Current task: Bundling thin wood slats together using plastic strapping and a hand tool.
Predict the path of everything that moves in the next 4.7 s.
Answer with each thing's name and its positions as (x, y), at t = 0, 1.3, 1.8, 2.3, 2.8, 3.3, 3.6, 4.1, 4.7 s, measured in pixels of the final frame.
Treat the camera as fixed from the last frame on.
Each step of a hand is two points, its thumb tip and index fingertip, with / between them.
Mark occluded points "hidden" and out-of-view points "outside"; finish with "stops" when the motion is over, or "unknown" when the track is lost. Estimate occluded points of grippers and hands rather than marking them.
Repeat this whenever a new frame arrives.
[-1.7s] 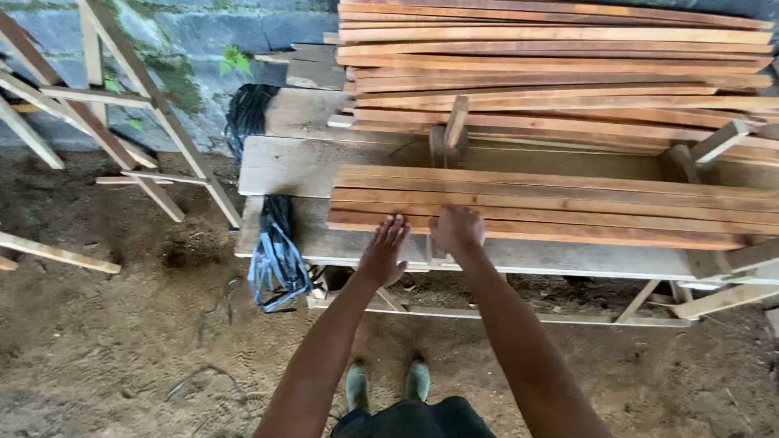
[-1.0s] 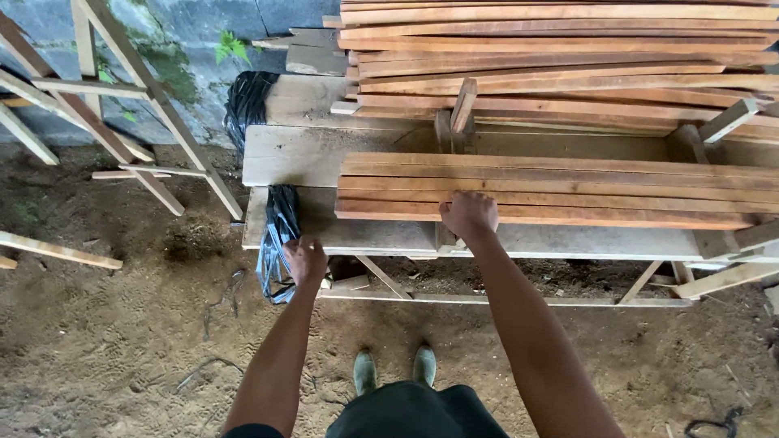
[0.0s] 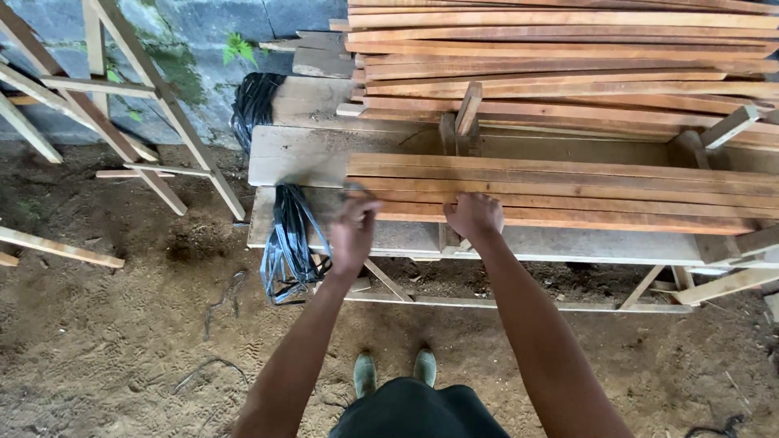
black plastic strap: (355, 195) (376, 211) (412, 209) (533, 189) (557, 171) (573, 148) (593, 142) (594, 123) (580, 128)
left hand: (377, 208)/(385, 202) (380, 207)/(388, 213) (385, 200)/(400, 201) (485, 182)/(497, 183) (574, 167)/(579, 172) (529, 139)/(533, 140) (525, 136)/(526, 140) (514, 133)/(515, 132) (545, 158)/(540, 170)
right hand: (448, 208)/(462, 209) (424, 230)/(419, 232) (520, 237)/(515, 235) (647, 204)/(642, 202) (581, 179)/(579, 153) (594, 154)/(586, 151) (606, 152)/(610, 146) (619, 117)/(613, 121) (581, 132)/(577, 129)

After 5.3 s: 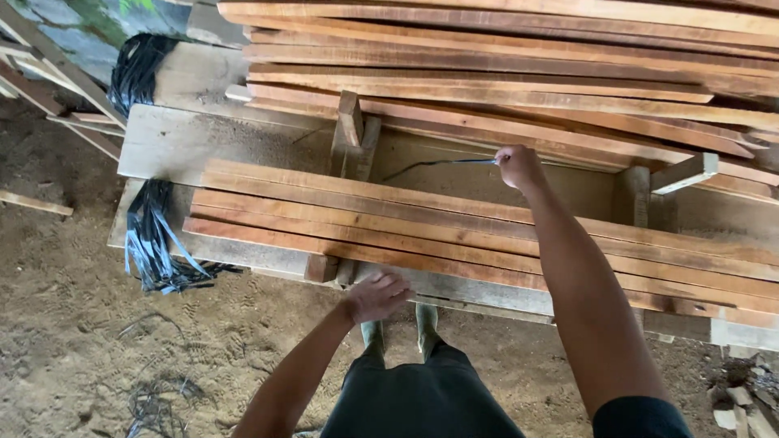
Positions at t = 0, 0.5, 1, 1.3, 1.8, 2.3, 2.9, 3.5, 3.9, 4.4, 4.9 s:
black plastic strap: (489, 161) (461, 178) (447, 178) (438, 189) (436, 206) (426, 207) (414, 218) (397, 230) (398, 236) (393, 235) (392, 225)
left hand: (407, 293)/(408, 293) (395, 281)/(394, 264) (399, 288)/(390, 256) (390, 285)/(394, 260) (395, 286)/(388, 265) (393, 280)/(393, 273) (367, 320)/(367, 310) (380, 308)/(379, 299) (372, 312)/(379, 311) (364, 293)/(372, 297) (385, 225)/(389, 234)
right hand: (500, 162)/(492, 163) (469, 177)/(460, 179) (449, 185)/(448, 180) (437, 193)/(443, 200) (434, 224)/(439, 207) (420, 245)/(419, 226) (404, 250)/(402, 240) (393, 289)/(387, 282) (394, 285)/(389, 277) (387, 272)/(390, 276) (393, 224)/(395, 233)

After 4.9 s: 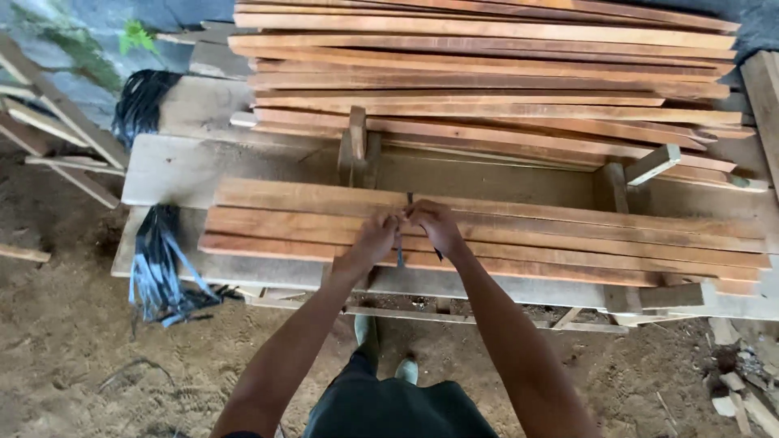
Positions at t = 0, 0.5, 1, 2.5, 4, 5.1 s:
left hand: (397, 222)/(400, 231) (392, 189)/(400, 207) (393, 206)/(397, 206) (414, 210)/(412, 219) (400, 202)/(401, 210) (403, 195)/(401, 207)
right hand: (408, 216)/(410, 225) (412, 199)/(412, 203) (415, 198)/(423, 196) (415, 195)/(418, 205) (408, 202)/(408, 196) (406, 193)/(409, 190)

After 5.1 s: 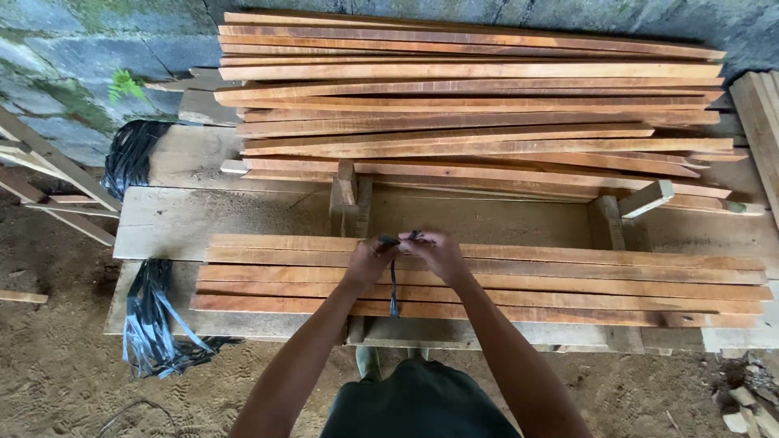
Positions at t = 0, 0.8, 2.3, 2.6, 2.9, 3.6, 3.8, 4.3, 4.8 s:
bundle of thin wood slats: (481, 281) (481, 281) (481, 281) (481, 281) (481, 281) (476, 276) (471, 278) (469, 277) (463, 270)
left hand: (398, 241)/(397, 253) (395, 241)/(395, 237) (397, 232)/(401, 237) (401, 249)/(406, 248) (397, 249)/(402, 254) (386, 235)/(396, 240) (382, 233)/(393, 237) (375, 236)/(385, 250) (377, 241)/(389, 248)
right hand: (401, 243)/(403, 237) (395, 240)/(397, 237) (404, 218)/(409, 225) (400, 220)/(409, 220) (400, 219)/(408, 219) (408, 205)/(408, 214) (404, 201)/(397, 214) (409, 191)/(405, 203) (396, 189)/(400, 198)

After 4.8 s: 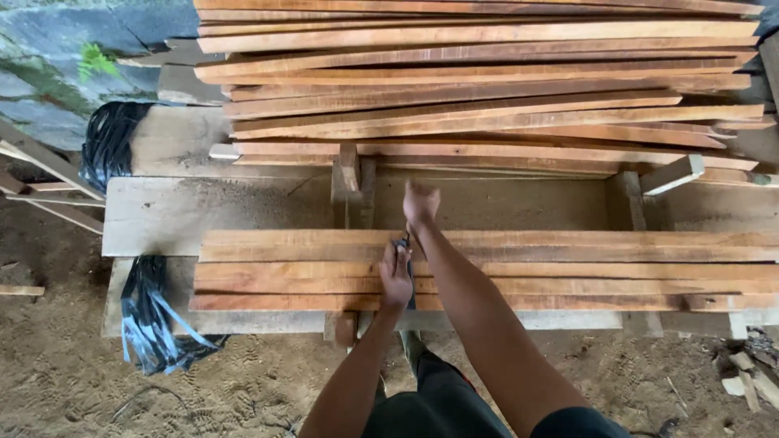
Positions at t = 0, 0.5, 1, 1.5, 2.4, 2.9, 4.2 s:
bundle of thin wood slats: (487, 270) (475, 271) (474, 263) (470, 280) (480, 279) (481, 290) (486, 284)
left hand: (397, 246)/(410, 254) (395, 252)/(405, 253) (387, 238)/(395, 232) (393, 266)/(398, 252) (396, 259)/(401, 247) (396, 268)/(408, 273) (394, 257)/(392, 242)
right hand: (410, 181)/(415, 190) (388, 190)/(392, 200) (400, 178)/(400, 192) (388, 197)/(389, 210) (399, 190)/(406, 210) (394, 205)/(392, 219) (396, 195)/(397, 209)

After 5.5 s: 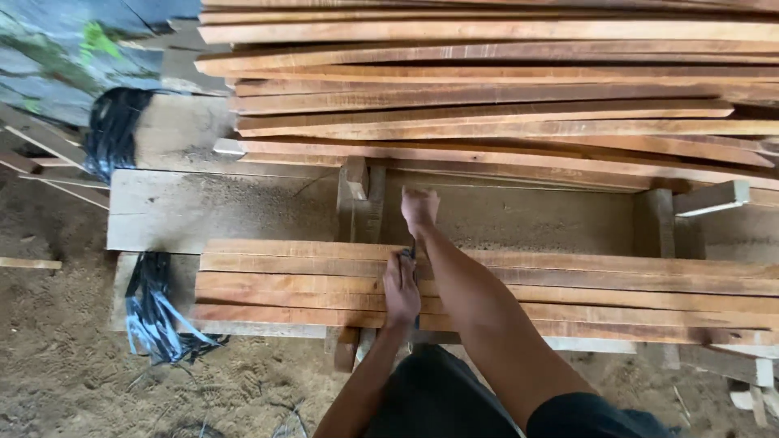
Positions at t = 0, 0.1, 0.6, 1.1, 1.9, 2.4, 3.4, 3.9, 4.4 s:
black plastic strap: (413, 254) (412, 255) (416, 283) (424, 291) (428, 306) (433, 299) stops
bundle of thin wood slats: (492, 291) (496, 293) (527, 324) stops
left hand: (403, 261)/(405, 247) (399, 256)/(414, 259) (397, 214)/(400, 227) (408, 222)/(415, 228) (425, 246)/(418, 256) (431, 246)/(421, 245) (430, 258)/(424, 252) (422, 254)/(421, 250) (429, 250)/(426, 256)
right hand: (410, 193)/(408, 205) (417, 187)/(417, 202) (442, 237)/(438, 238) (423, 281)/(422, 271) (418, 273)/(421, 259) (444, 275)/(436, 268) (421, 225)/(417, 240) (423, 236)/(431, 222) (429, 264)/(431, 247)

